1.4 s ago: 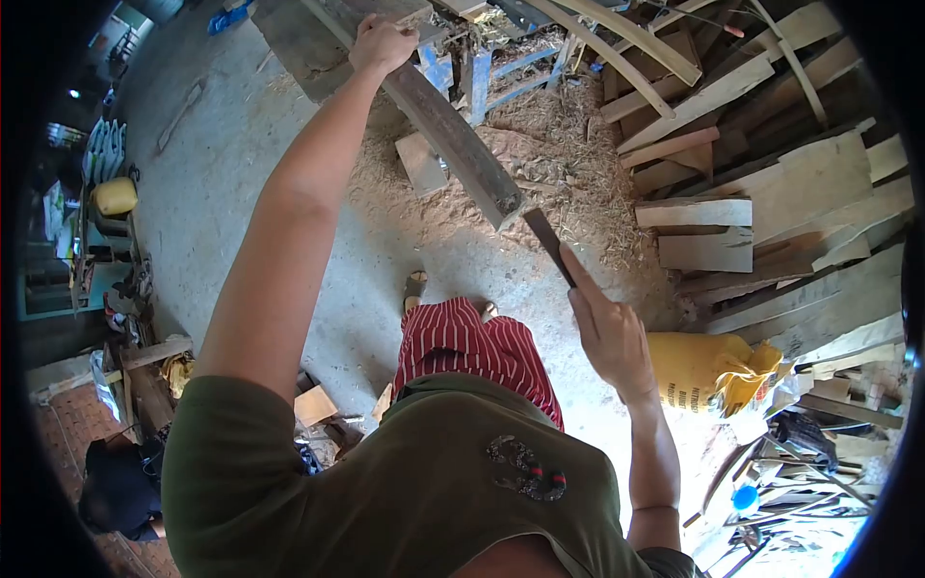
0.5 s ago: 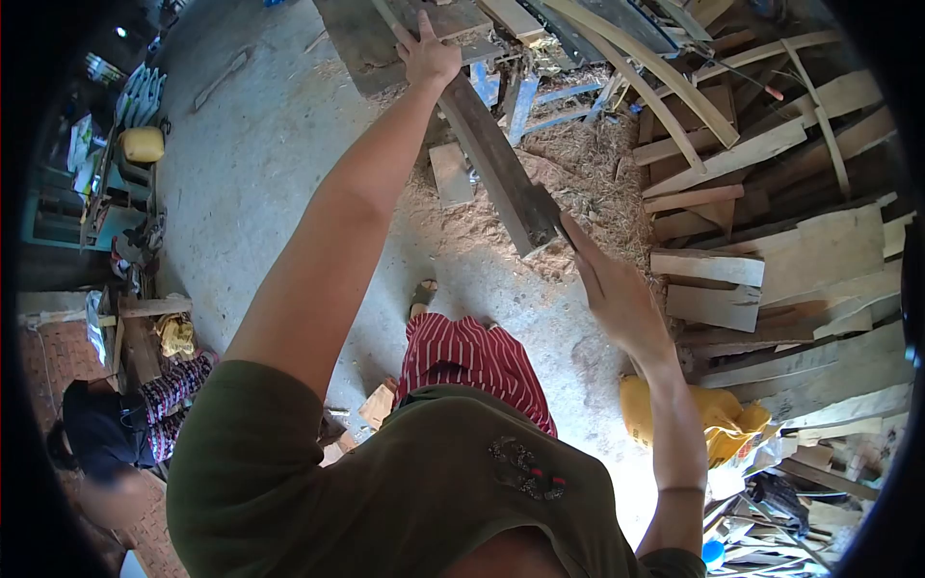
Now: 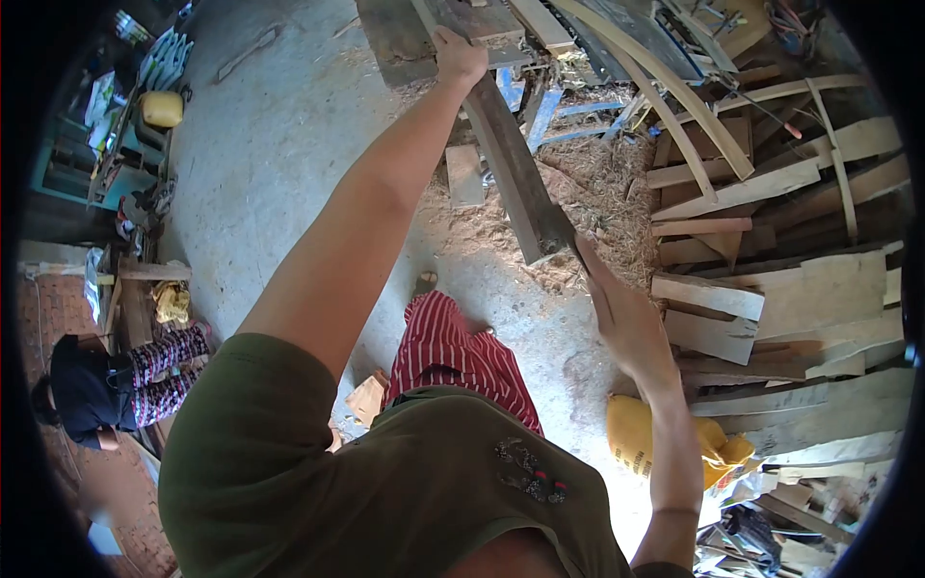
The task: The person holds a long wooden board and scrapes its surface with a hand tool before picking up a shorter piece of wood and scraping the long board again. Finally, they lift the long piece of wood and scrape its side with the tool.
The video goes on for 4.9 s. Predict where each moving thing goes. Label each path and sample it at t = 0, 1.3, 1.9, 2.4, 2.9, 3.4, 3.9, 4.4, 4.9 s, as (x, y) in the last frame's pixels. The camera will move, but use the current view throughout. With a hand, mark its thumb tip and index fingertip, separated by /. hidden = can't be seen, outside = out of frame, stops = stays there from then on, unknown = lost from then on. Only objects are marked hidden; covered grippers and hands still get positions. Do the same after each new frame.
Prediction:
long weathered wooden board: (481, 98) (480, 101) (483, 90) (487, 98) (474, 76) (469, 71) stops
flat dark metal scraping blade: (572, 243) (580, 268) (571, 234) (569, 258) (564, 233) (547, 166) (524, 126) (516, 109) (530, 146)
left hand: (479, 39)/(432, 26) (468, 34)/(436, 29) (459, 40)/(435, 34) (461, 41)/(435, 34) (463, 25)/(429, 14) (460, 11)/outside stops
right hand: (592, 288)/(586, 247) (596, 320)/(598, 268) (591, 271)/(573, 213) (601, 321)/(583, 260) (593, 290)/(574, 224) (567, 213)/(558, 160) (554, 174)/(535, 123) (538, 150)/(530, 107) (557, 199)/(539, 137)

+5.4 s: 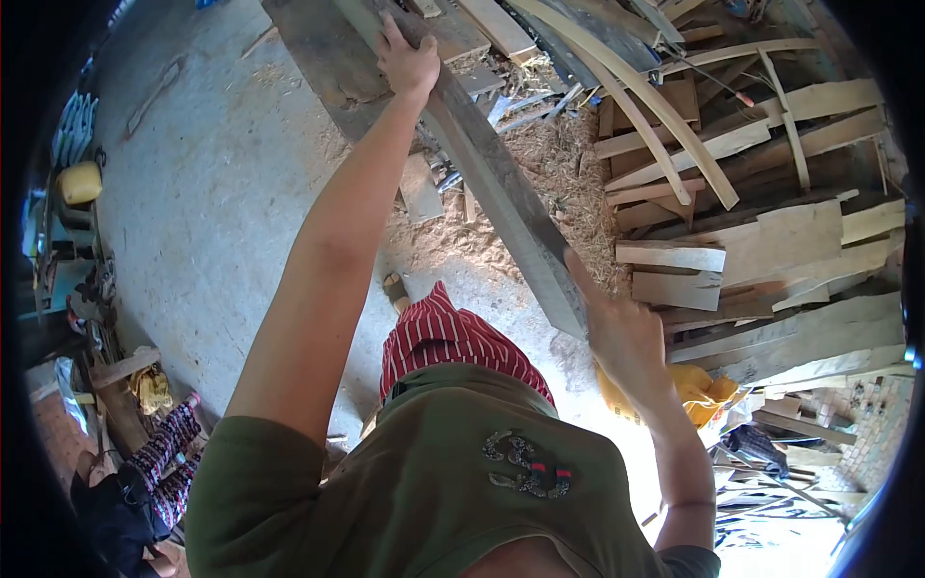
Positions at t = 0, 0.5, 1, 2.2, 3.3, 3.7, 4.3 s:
long weathered wooden board: (447, 107) (428, 87) (419, 74) (418, 76) (413, 72) (392, 42) (383, 28)
flat dark metal scraping blade: (562, 251) (533, 209) (525, 196) (498, 137) (474, 138) (492, 150) (436, 55)
left hand: (435, 37)/(383, 14) (425, 27)/(365, 31) (412, 17)/(357, 3) (412, 20)/(356, 7) (409, 15)/outside outside outside
right hand: (593, 309)/(575, 251) (569, 268)/(545, 201) (562, 261)/(540, 192) (518, 178)/(512, 131) (522, 186)/(488, 124) (526, 208)/(501, 140) (453, 85)/(450, 49)

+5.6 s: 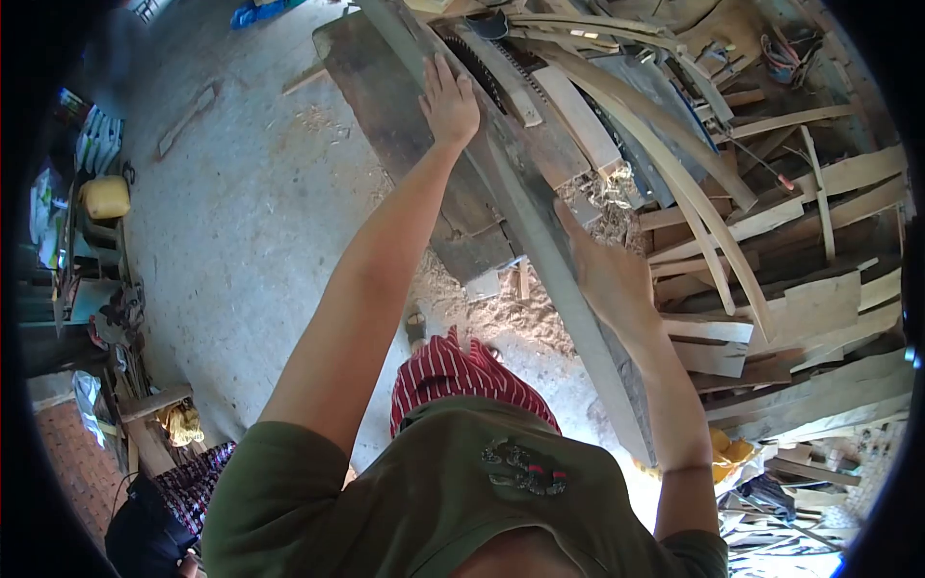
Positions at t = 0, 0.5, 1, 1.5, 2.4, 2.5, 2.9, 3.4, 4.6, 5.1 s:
long weathered wooden board: (490, 147) (494, 150) (491, 147) (489, 145) (443, 82) (443, 82) (441, 80) (434, 71) (447, 99) (447, 99)
flat dark metal scraping blade: (556, 211) (533, 181) (526, 168) (509, 151) (497, 124) (487, 112) (481, 104) (462, 88) (592, 265) (584, 248)
right hand: (584, 265)/(566, 216) (559, 217)/(542, 168) (550, 211)/(533, 160) (542, 193)/(516, 141) (527, 173)/(505, 120) (516, 154)/(494, 102) (506, 146)/(487, 99) (485, 127)/(469, 86) (635, 336)/(648, 315) (622, 305)/(634, 281)

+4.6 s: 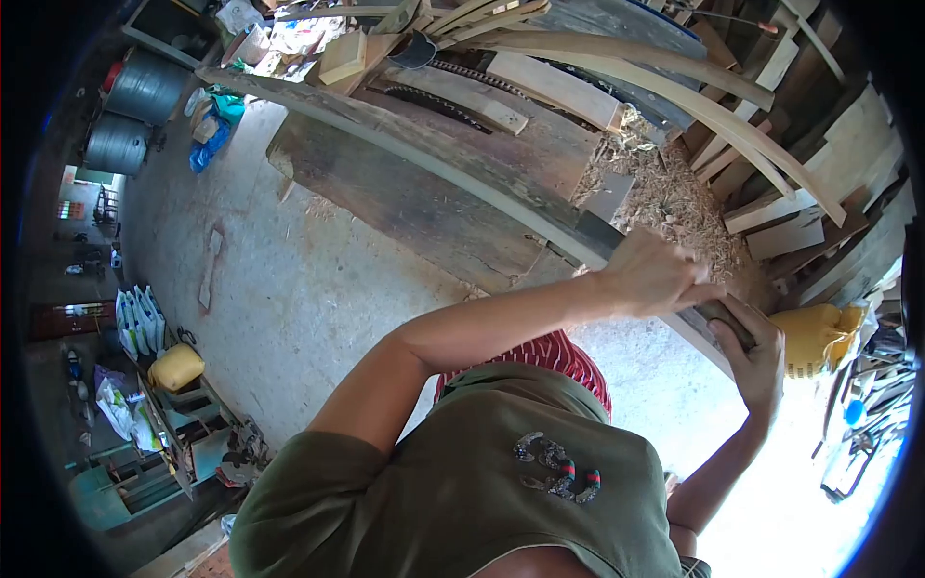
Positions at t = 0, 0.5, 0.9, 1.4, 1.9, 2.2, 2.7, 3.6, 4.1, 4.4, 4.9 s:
flat dark metal scraping blade: (650, 266) (636, 256) (627, 246) (605, 224) (584, 214) (546, 196) (548, 207) (581, 233) (625, 258) (596, 233) (605, 236)
left hand: (715, 293)/(677, 282) (694, 280)/(666, 279) (688, 269)/(653, 273) (677, 241)/(637, 258) (646, 226)/(597, 252) (607, 203)/(569, 225) (610, 218)/(572, 233) (639, 256)/(605, 259) (688, 284)/(644, 281) (660, 256)/(615, 264) (660, 242)/(613, 259)
right hand: (716, 325)/(721, 295) (693, 306)/(697, 273) (683, 294)/(688, 263) (669, 268)/(674, 231) (642, 252)/(646, 223) (602, 236)/(614, 208) (600, 251)/(612, 219) (633, 292)/(643, 255) (680, 311)/(686, 273) (655, 282)/(659, 248) (666, 278)/(665, 244)

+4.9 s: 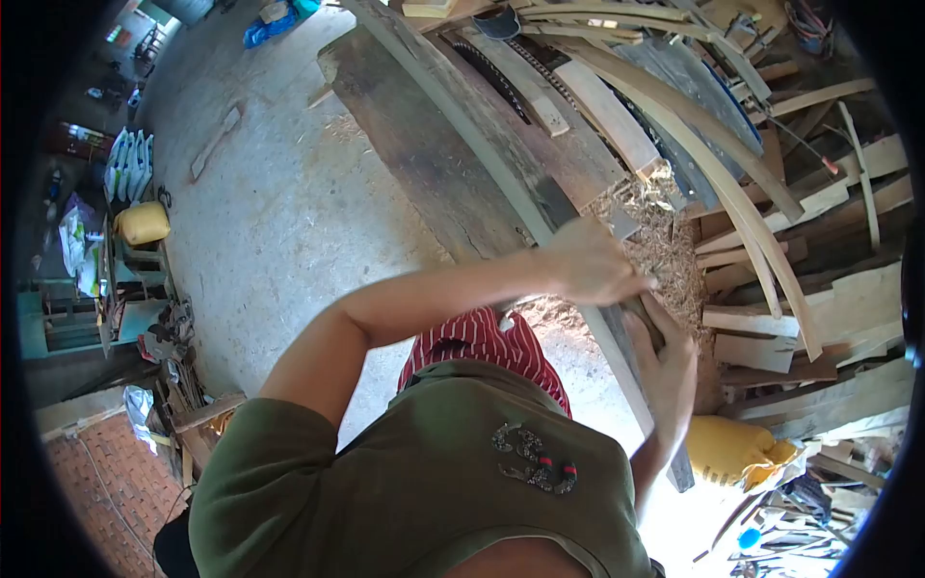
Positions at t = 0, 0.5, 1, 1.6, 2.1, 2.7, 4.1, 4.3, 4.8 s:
flat dark metal scraping blade: (593, 257) (597, 253) (564, 220) (551, 204) (533, 160) (478, 105) (468, 100) (526, 158) (540, 153)
left hand: (642, 287)/(590, 282) (649, 278)/(601, 283) (623, 251)/(563, 252) (608, 228)/(562, 238) (594, 178)/(554, 191) (528, 116)/(488, 136) (526, 122)/(501, 132) (583, 188)/(539, 191) (595, 177)/(537, 185)
right hand: (634, 320)/(645, 290) (639, 311)/(648, 279) (602, 284)/(619, 251) (582, 252)/(599, 220) (571, 195)/(585, 170) (492, 134)/(521, 118) (494, 133)/(509, 121) (556, 192)/(566, 182) (577, 197)/(588, 189)

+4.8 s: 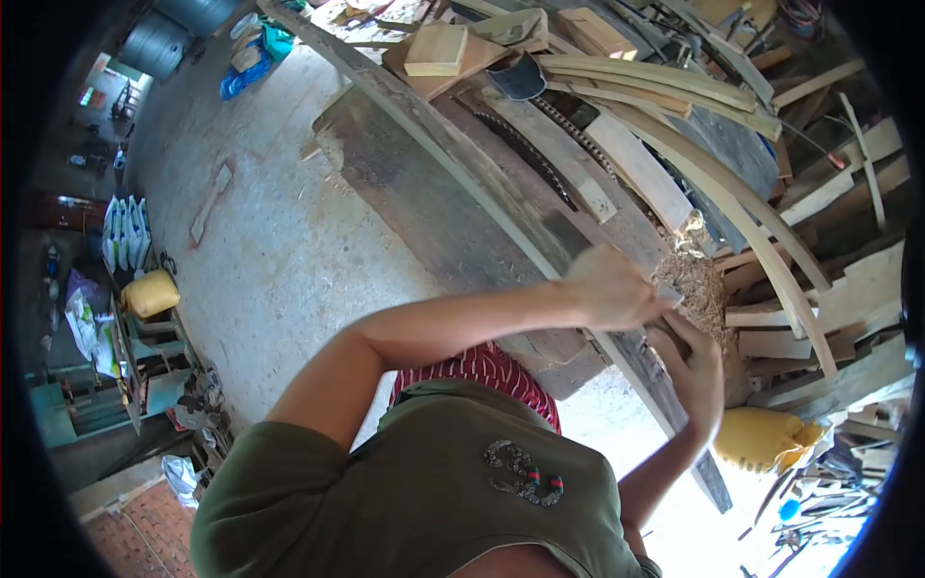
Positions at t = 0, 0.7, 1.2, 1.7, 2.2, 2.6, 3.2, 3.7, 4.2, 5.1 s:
flat dark metal scraping blade: (610, 280) (510, 196) (458, 157) (434, 133) (420, 120) (400, 105) (414, 119) (438, 138) (462, 137) (444, 118)
left hand: (664, 306)/(610, 315) (564, 208)/(544, 218) (500, 176)/(485, 179) (478, 145)/(478, 152) (457, 130)/(449, 137) (432, 105)/(433, 121) (440, 115)/(431, 136) (476, 136)/(464, 158) (505, 141)/(486, 157) (483, 108)/(449, 135)
right hand: (651, 336)/(656, 316) (531, 230)/(552, 202) (472, 193)/(496, 167) (446, 165)/(464, 139) (432, 160)/(449, 133) (406, 134)/(424, 104) (416, 149)/(445, 124) (446, 170)/(468, 141) (485, 168)/(500, 142) (469, 134)/(483, 117)

